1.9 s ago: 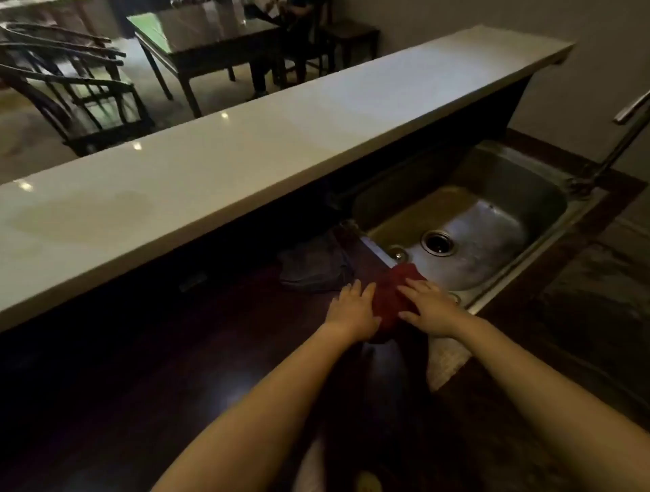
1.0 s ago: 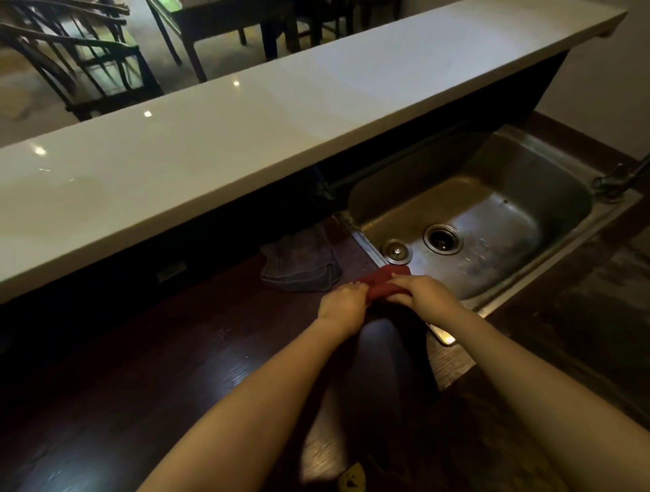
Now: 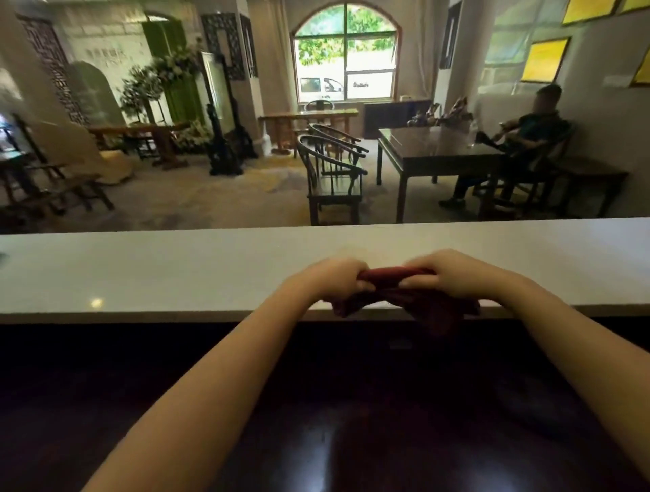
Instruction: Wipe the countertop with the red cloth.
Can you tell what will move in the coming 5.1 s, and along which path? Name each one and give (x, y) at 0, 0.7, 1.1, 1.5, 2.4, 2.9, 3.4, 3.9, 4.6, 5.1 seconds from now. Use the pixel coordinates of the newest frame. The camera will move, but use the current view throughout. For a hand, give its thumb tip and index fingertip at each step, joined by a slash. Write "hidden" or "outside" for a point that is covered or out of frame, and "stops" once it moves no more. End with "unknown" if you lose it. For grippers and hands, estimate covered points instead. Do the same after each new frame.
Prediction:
red cloth: (396, 284) (369, 273) (368, 276) (377, 281) (336, 240) (327, 265) (329, 271) (352, 277) (321, 292) (279, 262)
left hand: (371, 285)/(366, 284) (364, 285)/(362, 275) (374, 288)/(361, 268) (283, 259)/(274, 242) (274, 264)/(270, 252) (267, 261)/(268, 251) (270, 262)/(268, 252) (268, 262)/(267, 253) (269, 266)/(267, 252) (203, 268)/(200, 255)
right hand: (398, 282)/(392, 284) (379, 283)/(371, 271) (369, 277)/(370, 263) (353, 285)/(347, 267) (313, 231)/(315, 226) (301, 261)/(296, 257) (305, 272)/(300, 263) (335, 260)/(329, 259) (284, 288)/(281, 273) (244, 256)/(251, 244)

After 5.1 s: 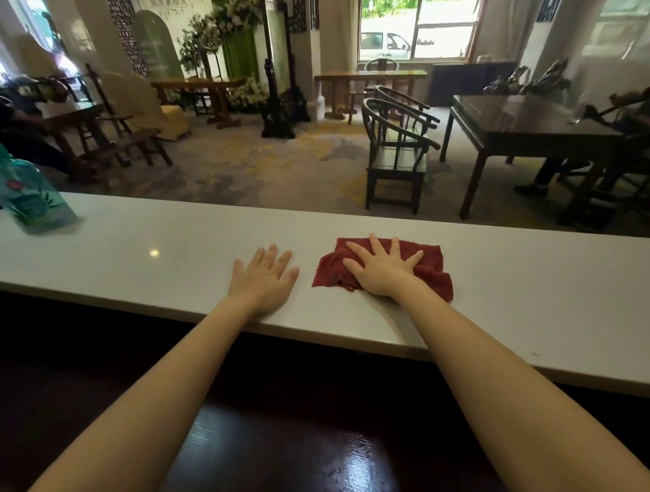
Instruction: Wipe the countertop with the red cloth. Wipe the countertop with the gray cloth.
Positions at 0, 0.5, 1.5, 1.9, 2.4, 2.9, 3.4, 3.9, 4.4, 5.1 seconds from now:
red cloth: (384, 268) (351, 264) (365, 317) (537, 340) outside outside outside outside stops
left hand: (293, 267)/(286, 247) (290, 262)/(286, 246) (353, 329)/(354, 305) (494, 320)/(487, 309) outside outside outside outside outside outside
right hand: (344, 258)/(348, 241) (317, 258)/(320, 241) (385, 330)/(376, 311) (538, 330)/(524, 317) outside outside outside outside outside outside

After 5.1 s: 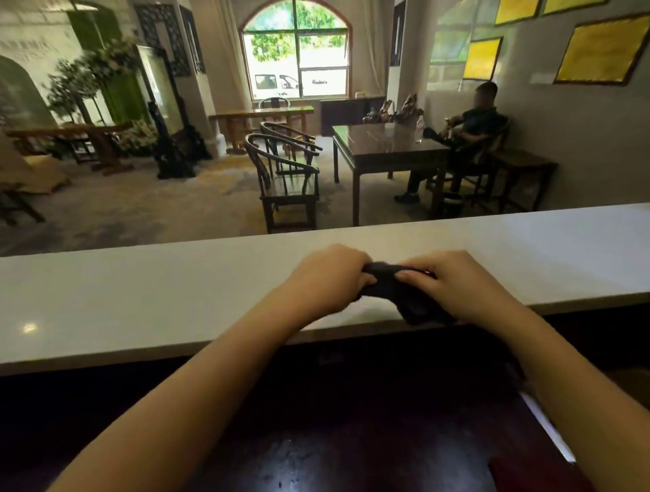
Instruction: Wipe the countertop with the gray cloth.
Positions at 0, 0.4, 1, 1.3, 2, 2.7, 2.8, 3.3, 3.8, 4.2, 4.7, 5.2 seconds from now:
gray cloth: (398, 286) (363, 288) (385, 281) (349, 288) (336, 276) (273, 259) (263, 257) (226, 283) (166, 309) (110, 315) (44, 319) (18, 306)
left hand: (374, 270)/(372, 267) (360, 308)/(356, 287) (255, 281)/(251, 259) (193, 297)/(187, 280) (197, 294)/(191, 276) (198, 296)/(192, 276) (198, 296)/(192, 276) (181, 293)/(171, 275) (80, 311)/(87, 290) (54, 315)/(67, 293) outside outside
right hand: (396, 271)/(385, 269) (372, 297)/(367, 298) (367, 277)/(365, 255) (315, 289)/(320, 266) (302, 271)/(323, 256) (241, 256)/(262, 240) (231, 254)/(250, 239) (192, 286)/(206, 266) (129, 310)/(156, 285) (69, 316)/(101, 290) outside/(35, 296) outside/(4, 287)

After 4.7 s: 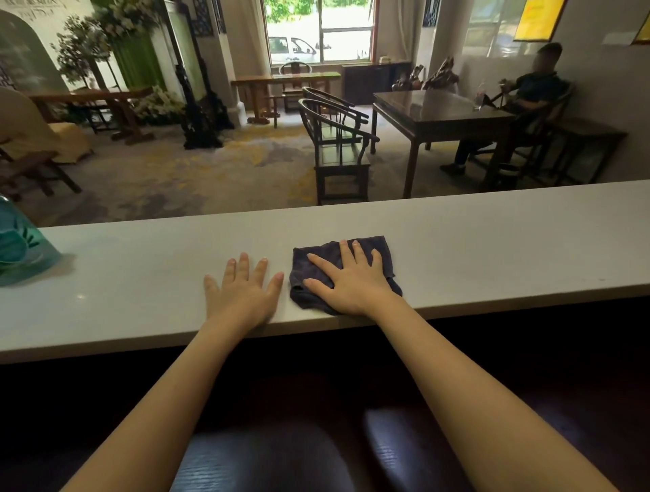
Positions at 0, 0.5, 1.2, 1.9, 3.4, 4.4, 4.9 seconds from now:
gray cloth: (343, 274) (302, 261) (371, 235) (339, 276) (448, 301) outside outside
left hand: (278, 273)/(262, 253) (249, 273)/(242, 253) (258, 276)/(244, 255) (256, 275)/(242, 256) (432, 316)/(433, 303) outside outside
right hand: (306, 278)/(310, 251) (265, 266)/(269, 243) (340, 233)/(348, 217) (304, 276)/(313, 250) (476, 312)/(451, 293) outside outside

